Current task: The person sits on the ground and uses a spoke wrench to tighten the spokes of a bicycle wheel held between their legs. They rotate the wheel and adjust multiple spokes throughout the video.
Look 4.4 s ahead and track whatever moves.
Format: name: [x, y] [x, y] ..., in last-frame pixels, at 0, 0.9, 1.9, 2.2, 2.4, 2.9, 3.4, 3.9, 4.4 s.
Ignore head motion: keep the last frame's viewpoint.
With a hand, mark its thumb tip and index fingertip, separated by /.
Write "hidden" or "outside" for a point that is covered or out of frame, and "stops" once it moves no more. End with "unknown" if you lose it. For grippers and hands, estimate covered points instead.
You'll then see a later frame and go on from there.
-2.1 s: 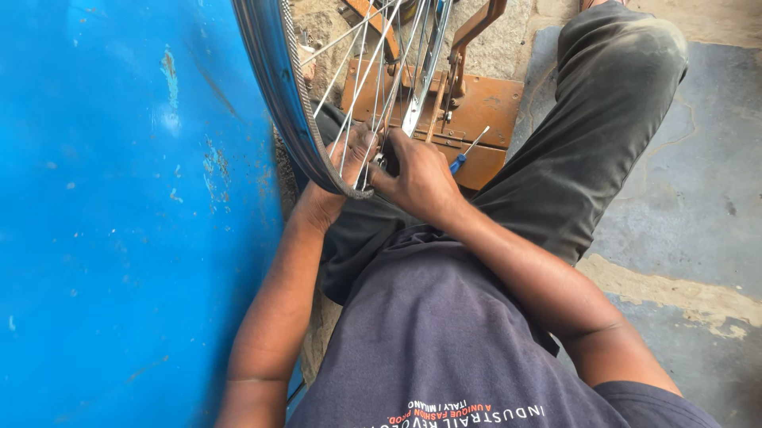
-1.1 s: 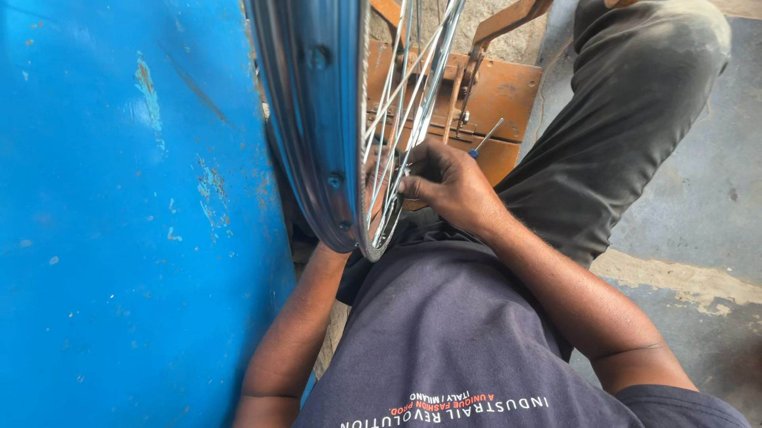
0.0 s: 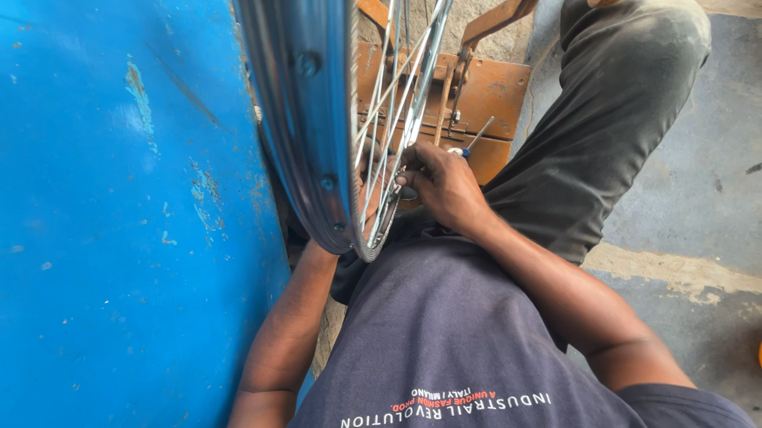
chrome spoked bicycle wheel: [336, 113] [329, 115] [328, 122] [334, 122] [324, 123] [335, 126] [348, 126] [337, 127] [346, 129]
small round metal spoke wrench: [400, 176] [392, 182] [398, 180] [398, 184] [395, 191] [396, 186] [410, 159] [402, 180] [404, 174]
left hand: [389, 164]/[380, 153] [381, 152]/[376, 136] [385, 157]/[382, 149] [397, 161]/[394, 156] [407, 170]/[382, 169] [375, 148]/[379, 152] [382, 152]/[381, 172] [389, 152]/[389, 161] [386, 149]/[383, 163]
right hand: [403, 175]/[406, 167] [393, 188]/[389, 163] [400, 187]/[398, 170] [401, 181]/[410, 171] [400, 197]/[403, 173] [399, 184]/[408, 171] [412, 165]/[410, 154] [403, 186]/[398, 169] [404, 178]/[405, 166]

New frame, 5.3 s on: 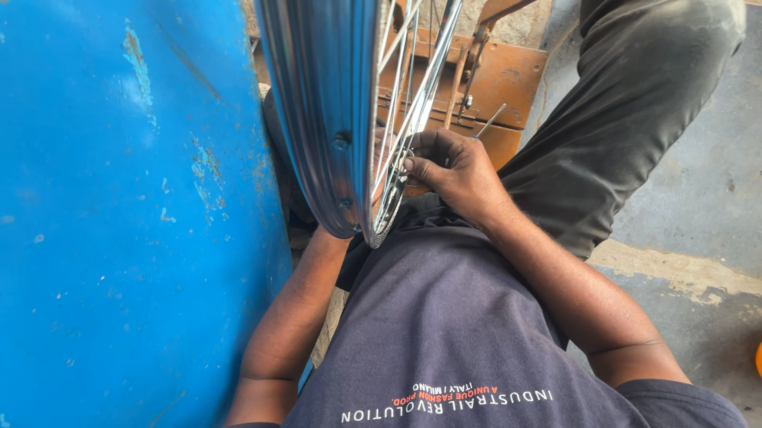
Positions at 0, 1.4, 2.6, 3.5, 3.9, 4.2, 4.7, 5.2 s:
chrome spoked bicycle wheel: [351, 113] [338, 113] [353, 115] [344, 111] [356, 112] [362, 114] [360, 113] [373, 112]
small round metal spoke wrench: [407, 157] [401, 162] [411, 166] [402, 174] [403, 168] [416, 154] [402, 173] [407, 165]
left hand: [394, 159]/[392, 141] [400, 149]/[393, 137] [367, 136]/[377, 144] [377, 142]/[376, 136] [394, 159]/[387, 147] [397, 166]/[390, 152] [395, 155]/[387, 139] [398, 159]/[388, 139]
right hand: [407, 164]/[406, 150] [406, 160]/[407, 140] [422, 170]/[423, 161] [395, 171]/[415, 160] [402, 171]/[396, 164] [419, 156]/[420, 146] [399, 171]/[408, 158] [402, 169]/[394, 158]

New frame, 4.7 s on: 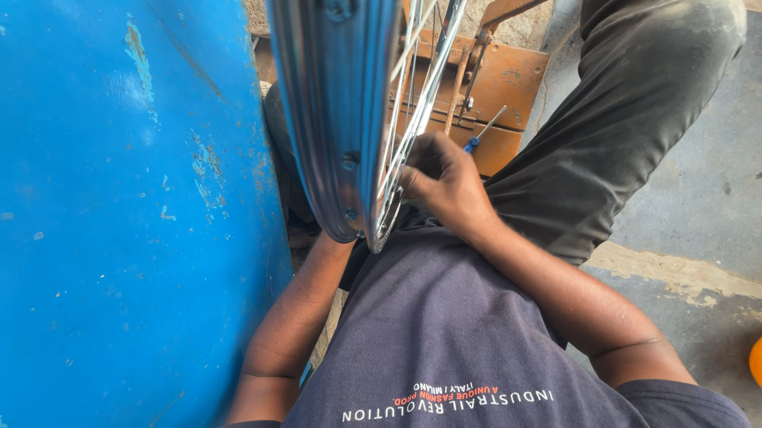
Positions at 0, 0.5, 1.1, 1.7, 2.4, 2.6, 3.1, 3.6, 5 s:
small round metal spoke wrench: [401, 174] [407, 166] [413, 160] [410, 175] [409, 170] [408, 168] [423, 136] [405, 162] [405, 174]
left hand: [395, 155]/[386, 139] [397, 159]/[387, 139] [401, 164]/[396, 143] [382, 142]/[376, 119] [398, 166]/[395, 142] [396, 166]/[393, 143] [381, 162]/[382, 140] [389, 158]/[392, 136] [396, 180]/[398, 159]
right hand: [398, 171]/[408, 158] [401, 169]/[393, 158] [414, 166]/[415, 152] [411, 179]/[415, 153] [415, 160]/[415, 153] [407, 178]/[420, 161] [426, 142]/[423, 124] [409, 168]/[400, 159] [407, 173]/[415, 170]

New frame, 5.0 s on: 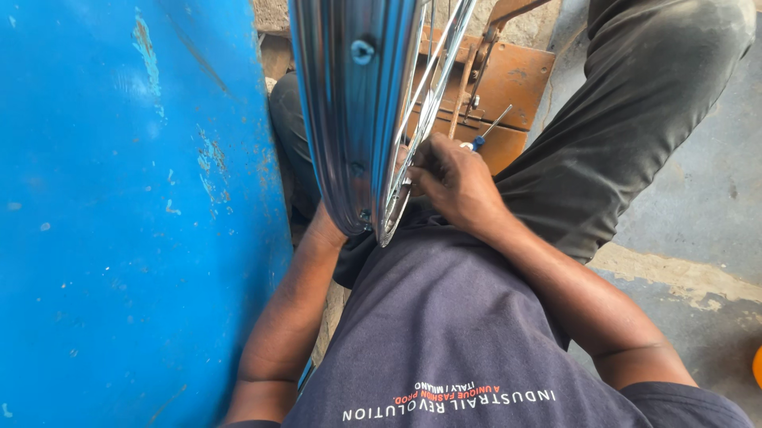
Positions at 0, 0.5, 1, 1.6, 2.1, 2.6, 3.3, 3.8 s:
chrome spoked bicycle wheel: [373, 113] [357, 109] [364, 109] [379, 109] [377, 109] [332, 105] stops
small round metal spoke wrench: [408, 172] [410, 158] [402, 168] [420, 158] [422, 158] [404, 165] [407, 176] [409, 161]
left hand: [399, 179]/[402, 157] [407, 145]/[395, 129] [394, 169]/[384, 149] [405, 161]/[404, 138] [416, 164]/[408, 138] [400, 137]/[395, 134] [411, 153]/[401, 149] [389, 127]/[390, 129]
right hand: [410, 172]/[418, 168] [409, 162]/[420, 156] [400, 169]/[390, 157] [426, 159]/[422, 143] [426, 163]/[423, 148] [412, 159]/[412, 145] [409, 180]/[418, 165] [417, 159]/[422, 150]

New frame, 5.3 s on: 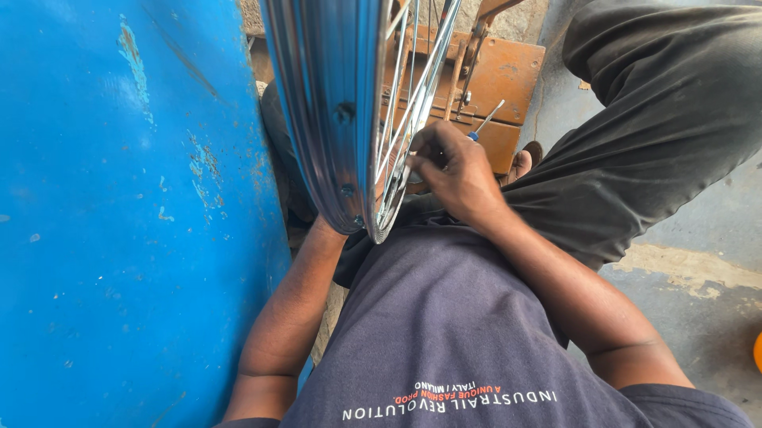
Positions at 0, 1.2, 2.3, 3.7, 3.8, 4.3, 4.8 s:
left hand: [387, 144]/[385, 135] [386, 153]/[385, 137] [395, 138]/[396, 142] [404, 171]/[401, 143] [402, 166]/[396, 144] [406, 160]/[403, 140] [406, 168]/[390, 158]
right hand: [411, 159]/[418, 148] [414, 157]/[412, 141] [415, 159]/[416, 142] [409, 175]/[415, 154] [418, 175]/[417, 155] [433, 156]/[427, 148] [417, 158]/[418, 153]

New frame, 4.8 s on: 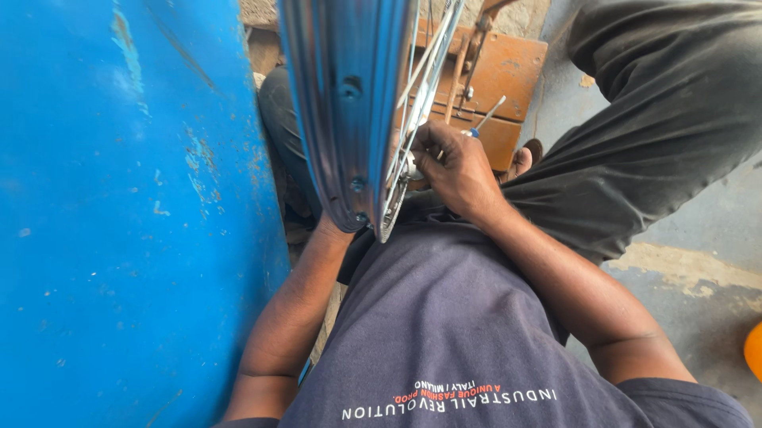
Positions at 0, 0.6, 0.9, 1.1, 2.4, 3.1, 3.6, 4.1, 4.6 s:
chrome spoked bicycle wheel: [363, 109] [365, 108] [356, 109] [352, 110] [343, 109] [347, 108] [339, 107] [368, 108] [364, 108]
small round metal spoke wrench: [412, 162] [407, 160] [412, 154] [407, 166] [410, 146] [404, 160] [403, 156] [412, 144] [408, 159]
left hand: [404, 163]/[387, 153] [397, 171]/[383, 163] [406, 158]/[395, 149] [398, 154]/[387, 145] [394, 139]/[388, 134] [387, 143]/[384, 136] [393, 138]/[388, 120] [399, 163]/[385, 129] [401, 158]/[387, 127]
right hand: [415, 153]/[416, 148] [407, 159]/[390, 144] [413, 160]/[410, 140] [409, 172]/[409, 150] [415, 150]/[415, 132] [408, 159]/[413, 151] [411, 152]/[405, 143] [414, 144]/[410, 120] [410, 159]/[404, 149]

